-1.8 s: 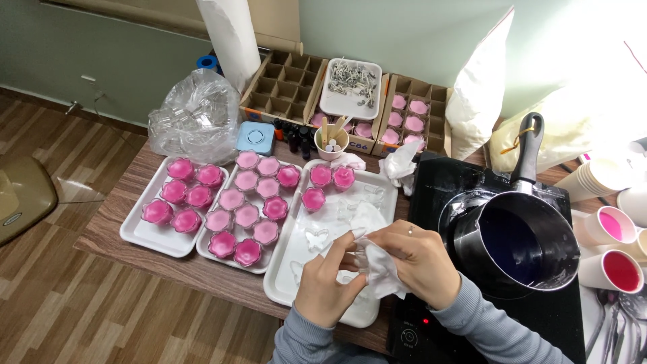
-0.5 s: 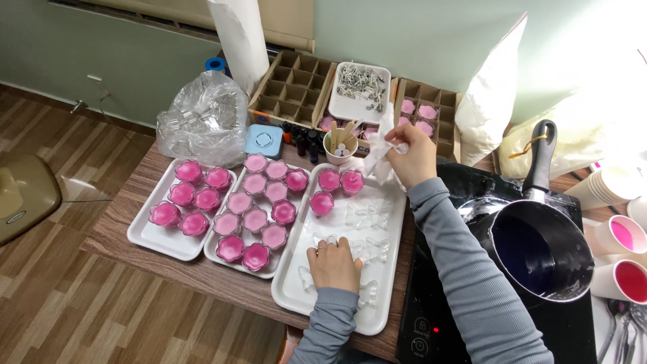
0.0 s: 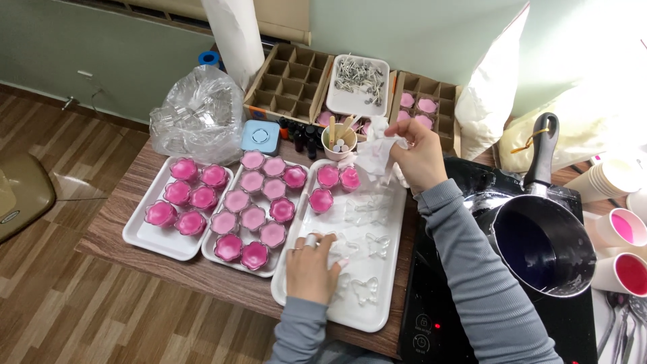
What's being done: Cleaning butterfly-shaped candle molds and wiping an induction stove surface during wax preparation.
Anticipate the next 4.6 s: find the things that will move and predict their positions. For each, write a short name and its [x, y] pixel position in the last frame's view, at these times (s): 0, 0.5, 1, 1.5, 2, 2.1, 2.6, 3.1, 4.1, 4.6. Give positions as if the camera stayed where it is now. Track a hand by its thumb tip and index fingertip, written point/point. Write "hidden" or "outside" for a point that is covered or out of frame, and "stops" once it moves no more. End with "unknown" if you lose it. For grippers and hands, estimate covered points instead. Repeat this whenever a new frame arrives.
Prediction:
white paper towel: [375, 156] [374, 164] [373, 218] [371, 224] [365, 240] [367, 245] [382, 249] [373, 265] [435, 217] [379, 245]
clear butterfly mold: [315, 237] [312, 235] [319, 233] [336, 233] [348, 251] [349, 253] [360, 248] [353, 270] [360, 258] [350, 262]
left hand: [340, 266]/[331, 237] [325, 259]/[315, 224] [328, 248]/[315, 228] [354, 252]/[326, 210] [368, 258]/[338, 223] [367, 258]/[336, 222] [373, 264]/[347, 232] [367, 286]/[341, 221] [378, 270]/[348, 219] [374, 281]/[339, 216]
right hand: [393, 149]/[389, 133] [384, 169]/[374, 143] [380, 204]/[368, 200] [385, 219]/[375, 211] [383, 261]/[367, 241] [396, 251]/[364, 242] [380, 252]/[377, 223] [365, 262]/[372, 250] [452, 206]/[447, 185] [386, 270]/[374, 236]

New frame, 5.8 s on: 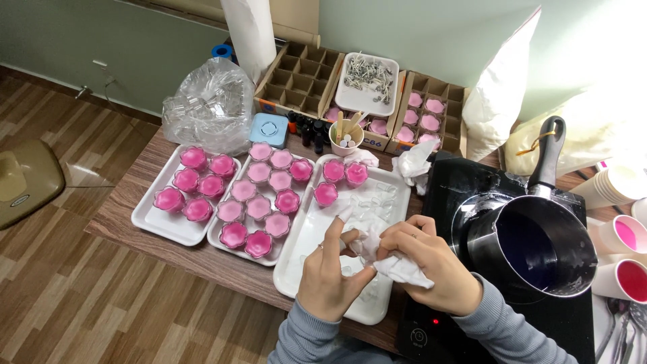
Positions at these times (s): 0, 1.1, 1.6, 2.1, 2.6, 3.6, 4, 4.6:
white paper towel: [394, 263] [399, 280] [414, 231] [404, 246] [409, 272] [417, 250] [380, 268] [392, 238]
left hand: [371, 268]/[339, 214] [378, 282]/[350, 218] [374, 272]/[339, 222] [377, 273]/[358, 237] [371, 273]/[359, 242] [362, 258]/[349, 228] [362, 261]/[354, 231] [364, 252]/[347, 223]
right hand: [395, 281]/[384, 256] [400, 297]/[384, 271] [413, 237]/[411, 212] [402, 240]/[388, 224] [399, 278]/[382, 251] [408, 245]/[404, 231] [386, 263]/[371, 246] [389, 243]/[383, 213]

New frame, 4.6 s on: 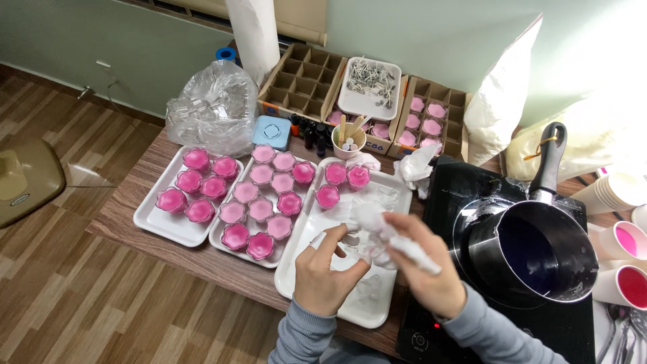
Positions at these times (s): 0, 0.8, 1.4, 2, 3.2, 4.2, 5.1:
white paper towel: [394, 243] [401, 250] [388, 265] [409, 258] [387, 251] [401, 239] [405, 244]
clear butterfly mold: [359, 245] [354, 238] [357, 253] [354, 247] [355, 244] [360, 247] [366, 261]
left hand: [366, 255]/[350, 227] [360, 253]/[342, 225] [359, 261]/[355, 232] [354, 263]/[348, 233] [366, 260]/[347, 229] [367, 258]/[348, 230] [380, 280]/[343, 213]
right hand: [391, 247]/[386, 218] [399, 252]/[388, 240] [393, 261]/[367, 230] [394, 246]/[392, 233] [386, 250]/[376, 239] [402, 227]/[387, 224] [392, 234]/[382, 230]

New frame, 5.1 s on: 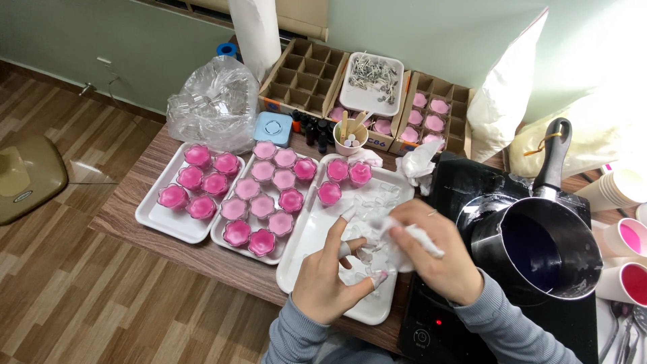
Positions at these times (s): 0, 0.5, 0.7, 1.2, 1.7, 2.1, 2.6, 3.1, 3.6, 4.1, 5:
white paper towel: [406, 241] [391, 249] [410, 233] [405, 233] [403, 233] [405, 234] [421, 247] [408, 272] [411, 275] [424, 281] [420, 286]
clear butterfly mold: [369, 258] [362, 259] [341, 242] [324, 230] [326, 229] [341, 234] stops
clear butterfly mold: [369, 285] [369, 285] [369, 285] [369, 285] [369, 285] [371, 284] [379, 246] [383, 253] [394, 255] [413, 262] [407, 270]
left hand: [381, 277]/[344, 209] [374, 280]/[344, 215] [348, 255]/[337, 221] [332, 241]/[332, 219] [337, 245]/[332, 214] [365, 306]/[362, 267] [377, 269]/[368, 235] [386, 266]/[374, 233] [390, 270]/[386, 241] [401, 277]/[401, 247] [395, 274]/[391, 248]
right hand: [394, 230]/[384, 227] [377, 247]/[379, 240] [387, 223]/[393, 221] [383, 227]/[391, 224] [386, 229]/[385, 219] [388, 230]/[388, 219] [412, 233]/[402, 215] [390, 268]/[378, 245] [390, 267]/[395, 257] [401, 270]/[407, 263] [396, 278]/[404, 272]

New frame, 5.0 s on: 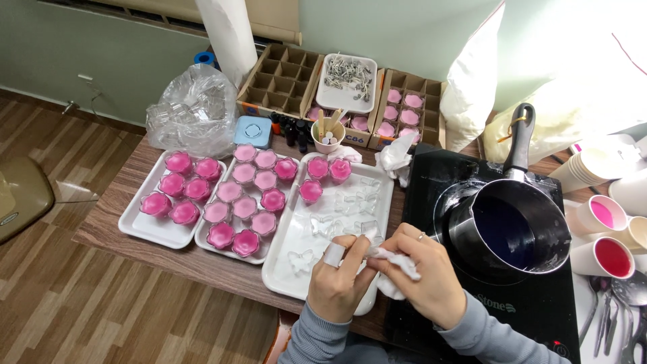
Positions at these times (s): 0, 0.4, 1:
clear butterfly mold: [372, 249] [361, 255] [364, 252]
left hand: [373, 260]/[366, 235] [368, 268]/[352, 235] [369, 268]/[357, 236]
right hand: [374, 264]/[381, 257] [386, 278]/[371, 252] [388, 274]/[380, 254]

